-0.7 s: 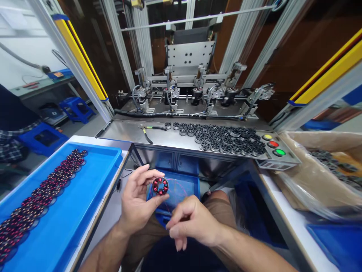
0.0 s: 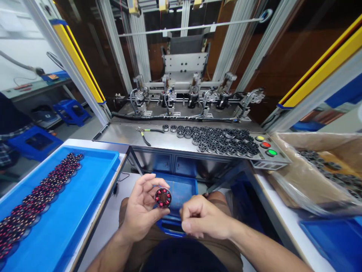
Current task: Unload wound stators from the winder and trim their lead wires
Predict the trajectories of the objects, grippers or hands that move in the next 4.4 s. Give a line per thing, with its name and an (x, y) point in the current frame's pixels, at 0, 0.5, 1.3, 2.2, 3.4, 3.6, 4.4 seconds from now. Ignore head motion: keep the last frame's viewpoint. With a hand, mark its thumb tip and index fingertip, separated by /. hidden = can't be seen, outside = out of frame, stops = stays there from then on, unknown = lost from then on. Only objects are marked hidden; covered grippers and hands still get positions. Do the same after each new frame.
stator wound with red wire: (163, 198) (171, 197) (171, 201) (164, 200) (163, 203) (166, 207) (175, 209)
left hand: (169, 209)/(155, 176) (171, 206)/(163, 179) (175, 207)/(171, 192) (171, 205)/(165, 190) (167, 206)/(165, 190) (174, 218)/(172, 195) (184, 226)/(176, 194)
right hand: (181, 222)/(189, 226) (178, 197)/(186, 204) (179, 198)/(183, 207) (180, 200)/(179, 195) (178, 212)/(177, 216) (183, 228)/(175, 201) (191, 217)/(188, 219)

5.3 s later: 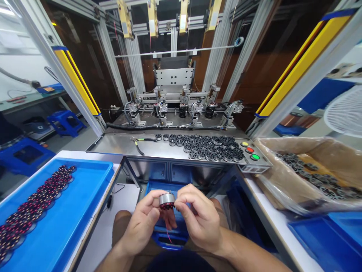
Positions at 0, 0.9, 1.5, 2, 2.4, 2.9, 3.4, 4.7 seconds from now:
stator wound with red wire: (167, 200) (164, 205) (164, 211) (163, 212) (166, 215) (167, 214) (164, 210) (166, 217)
left hand: (157, 210)/(169, 195) (161, 218)/(163, 202) (167, 222)/(158, 202) (161, 227)/(157, 213) (161, 214)/(171, 213) (164, 217)/(170, 207) (152, 234)/(153, 192) (152, 198)/(166, 192)
right hand: (180, 200)/(176, 209) (175, 204)/(173, 213) (168, 201)/(173, 214) (171, 201)/(173, 213) (179, 218)/(174, 221) (176, 220)/(172, 209) (176, 204)/(173, 213) (175, 197)/(175, 208)

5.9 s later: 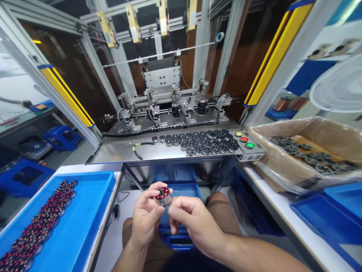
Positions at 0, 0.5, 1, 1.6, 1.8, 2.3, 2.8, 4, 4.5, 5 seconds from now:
stator wound with red wire: (163, 196) (170, 208) (163, 204) (162, 207) (165, 217) (158, 212) (157, 209) (128, 212) (154, 204) (154, 207)
green and black wire cutters: (137, 148) (137, 148) (137, 148) (137, 148) (137, 148) (137, 148) (137, 148) (165, 192) (177, 224) (180, 224)
left hand: (163, 208)/(158, 193) (165, 222)/(153, 186) (167, 208)/(162, 193) (162, 211)/(162, 199) (166, 223)/(163, 208) (162, 219)/(157, 203) (161, 219)/(154, 202) (133, 215)/(124, 201) (157, 209)/(150, 192) (154, 209)/(151, 199)
right hand: (167, 207)/(175, 222) (173, 216)/(166, 204) (171, 222)/(170, 203) (169, 198)/(169, 205) (172, 195)/(176, 200) (181, 209)/(183, 208) (164, 211)/(166, 218) (163, 201)/(158, 186) (179, 241)/(165, 209) (184, 231)/(168, 207)

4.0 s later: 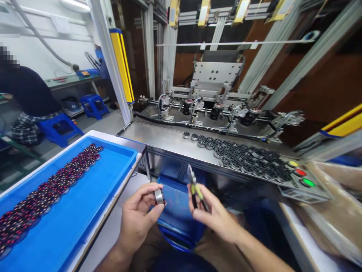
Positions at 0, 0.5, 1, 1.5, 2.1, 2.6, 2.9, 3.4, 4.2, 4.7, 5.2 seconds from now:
stator wound with red wire: (159, 197) (190, 202) (190, 205) (190, 209) (190, 212) (190, 209) (188, 207) (188, 209) (187, 207) (180, 203) (162, 199)
green and black wire cutters: (196, 192) (208, 232) (211, 234) (207, 233) (208, 230) (219, 226) (224, 244) (216, 241) (215, 230) (218, 223) (208, 219)
left hand: (163, 203)/(157, 185) (191, 207)/(188, 188) (189, 207)/(189, 196) (187, 211)/(190, 203) (188, 217)/(192, 208) (185, 217)/(192, 200) (182, 214)/(195, 203) (180, 214)/(189, 204) (178, 211)/(189, 204) (178, 211)/(176, 193) (154, 201)/(158, 176)
right hand: (193, 201)/(186, 183) (204, 250)/(196, 210) (209, 242)/(202, 210) (208, 245)/(201, 214) (206, 239)/(199, 207) (222, 246)/(208, 208) outside/(223, 229) outside/(211, 225) (217, 253)/(198, 222) (218, 244)/(203, 205) (211, 236)/(196, 203)

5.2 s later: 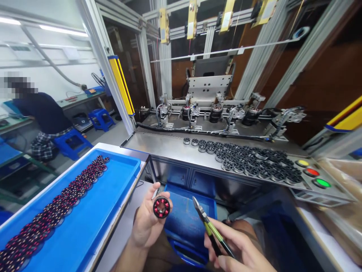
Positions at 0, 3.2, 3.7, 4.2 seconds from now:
green and black wire cutters: (210, 227) (188, 149) stops
right hand: (213, 245)/(198, 211) outside unknown

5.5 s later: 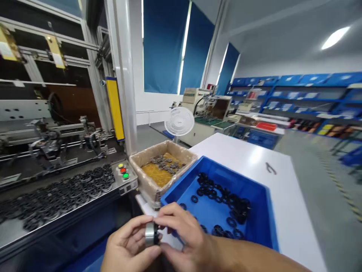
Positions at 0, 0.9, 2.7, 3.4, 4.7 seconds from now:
bare steel stator core: hidden (149, 236) (128, 238) (145, 254) outside
black plastic stator end cap: (157, 234) (156, 237) (123, 241) (141, 255) hidden
black plastic stator end cap: hidden hidden hidden (153, 252) outside
right hand: (167, 242)/(158, 223) (159, 241)/(154, 225) (189, 188)/(188, 192) (162, 252)/(149, 238) unknown

